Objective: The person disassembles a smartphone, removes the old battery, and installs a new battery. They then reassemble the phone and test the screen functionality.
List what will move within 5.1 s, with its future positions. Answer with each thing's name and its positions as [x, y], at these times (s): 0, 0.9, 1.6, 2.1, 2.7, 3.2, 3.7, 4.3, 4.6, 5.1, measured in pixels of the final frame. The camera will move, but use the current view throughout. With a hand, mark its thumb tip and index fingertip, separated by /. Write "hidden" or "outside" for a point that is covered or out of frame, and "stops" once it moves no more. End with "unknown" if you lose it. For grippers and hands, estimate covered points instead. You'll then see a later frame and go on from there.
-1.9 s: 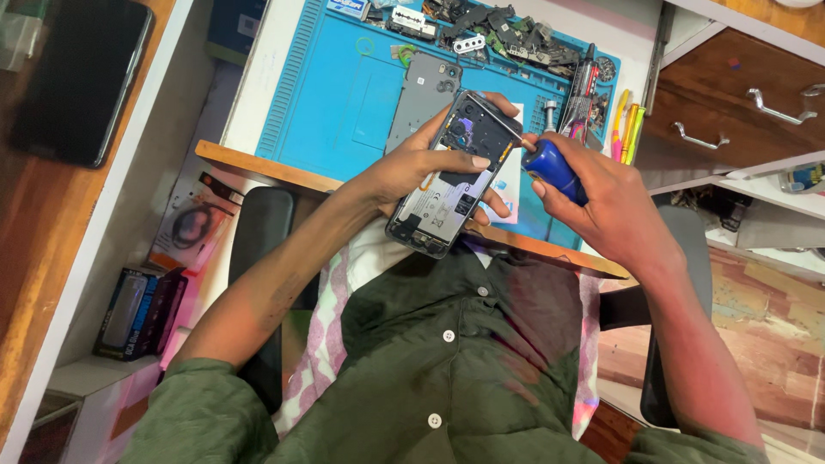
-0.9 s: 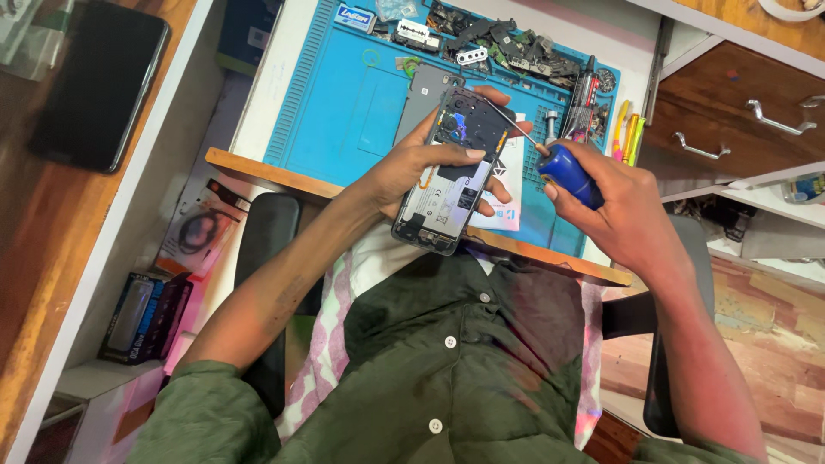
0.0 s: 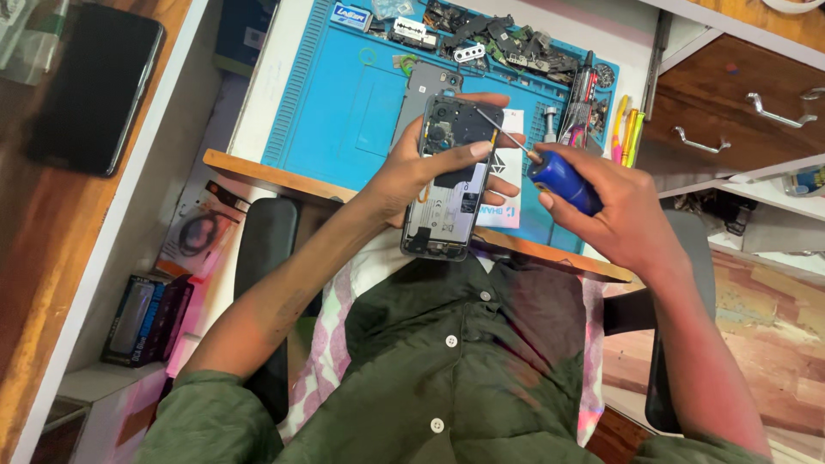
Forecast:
opened smartphone frame: [451, 179] [442, 183] [439, 177] [443, 180] [439, 175] [440, 181] [439, 201] [443, 190] [444, 186] [454, 185]
blue electric rotary tool: [562, 180] [538, 186] [520, 194] [521, 193] [509, 198] [519, 196] [548, 187] [553, 182] [534, 191] [526, 205]
left hand: [480, 150]/[498, 102] [471, 128]/[476, 107] [465, 124]/[465, 95] [466, 126]/[473, 102] [463, 123]/[467, 94] [469, 129]/[475, 98] [486, 161]/[499, 144] [478, 138]/[489, 118] [429, 98]/[476, 104] [430, 101]/[466, 77]
right hand: [545, 200]/[549, 148] [519, 201]/[527, 158] [499, 204]/[512, 163] [501, 204]/[513, 164] [490, 205]/[507, 166] [500, 206]/[513, 164] [535, 205]/[541, 153] [534, 196]/[544, 152] [500, 208]/[512, 162] [477, 224]/[505, 176]

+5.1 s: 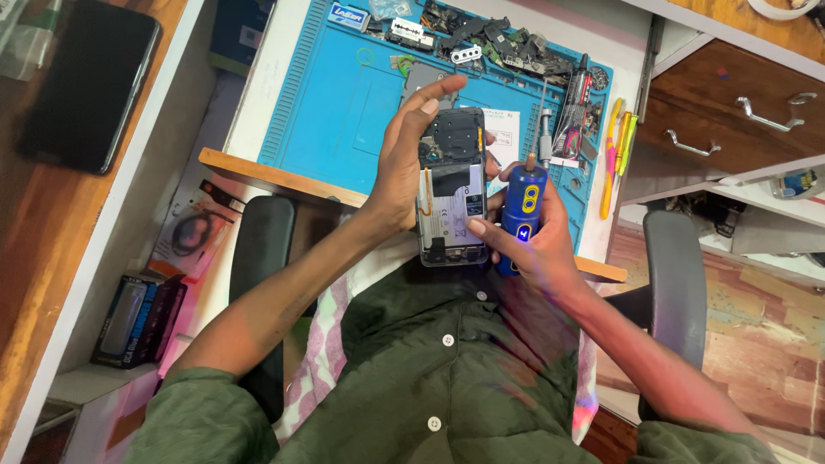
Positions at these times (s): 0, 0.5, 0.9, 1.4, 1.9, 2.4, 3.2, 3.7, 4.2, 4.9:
opened smartphone frame: [452, 187] [463, 181] [493, 235] [486, 243] [466, 182] [466, 185] [465, 183] [479, 213] [446, 143] [368, 107]
blue electric rotary tool: [523, 206] [553, 195] [582, 197] [579, 224] [505, 249] [489, 251] [488, 249] [520, 235] [505, 257] [461, 280]
left hand: [429, 104]/[464, 80] [383, 91]/[463, 74] [494, 176]/[552, 212] [493, 201]/[555, 208] [451, 151]/[517, 112] [451, 158]/[517, 114] [449, 154]/[515, 113] [474, 177]/[538, 146] [439, 144]/[480, 95] [320, 92]/[392, 77]
right hand: [475, 226]/[503, 177] [504, 216]/[530, 166] [547, 237]/[551, 184] [552, 243]/[558, 177] [499, 272]/[484, 193] [482, 271]/[471, 194] [480, 270]/[470, 197] [504, 252]/[502, 177] [492, 280]/[488, 221] [450, 289]/[440, 255]

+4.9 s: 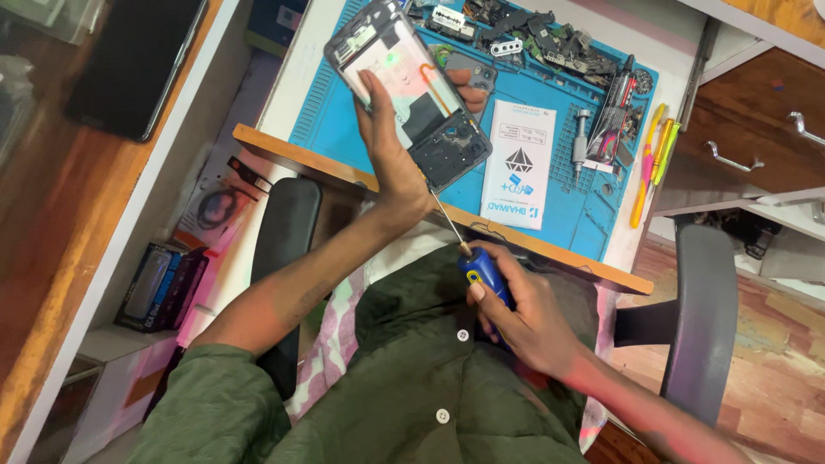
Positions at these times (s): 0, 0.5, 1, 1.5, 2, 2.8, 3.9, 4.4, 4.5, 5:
opened smartphone frame: [407, 94] [402, 94] [396, 91] [397, 91] [394, 92] [399, 93] [405, 92] [443, 104] [444, 103] [431, 103]
left hand: [362, 75]/[434, 65] [358, 79]/[428, 71] [350, 75]/[423, 69] [352, 77]/[429, 70] [348, 78]/[425, 69] [353, 76]/[425, 67] [362, 79]/[436, 72] [379, 75]/[483, 76] [379, 76]/[487, 79] [370, 84]/[478, 95]

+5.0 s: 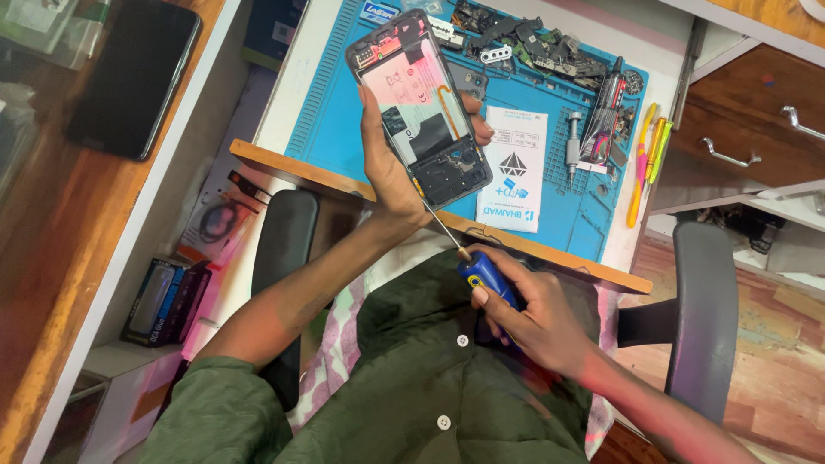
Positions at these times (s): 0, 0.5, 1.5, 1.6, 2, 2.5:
opened smartphone frame: [419, 110] [424, 114] [425, 111] [429, 114] [429, 115] [442, 122]
left hand: [358, 94]/[464, 100] [361, 95]/[468, 105] [357, 90]/[466, 108] [362, 92]/[469, 103] [363, 91]/[469, 109] [377, 104]/[481, 111]

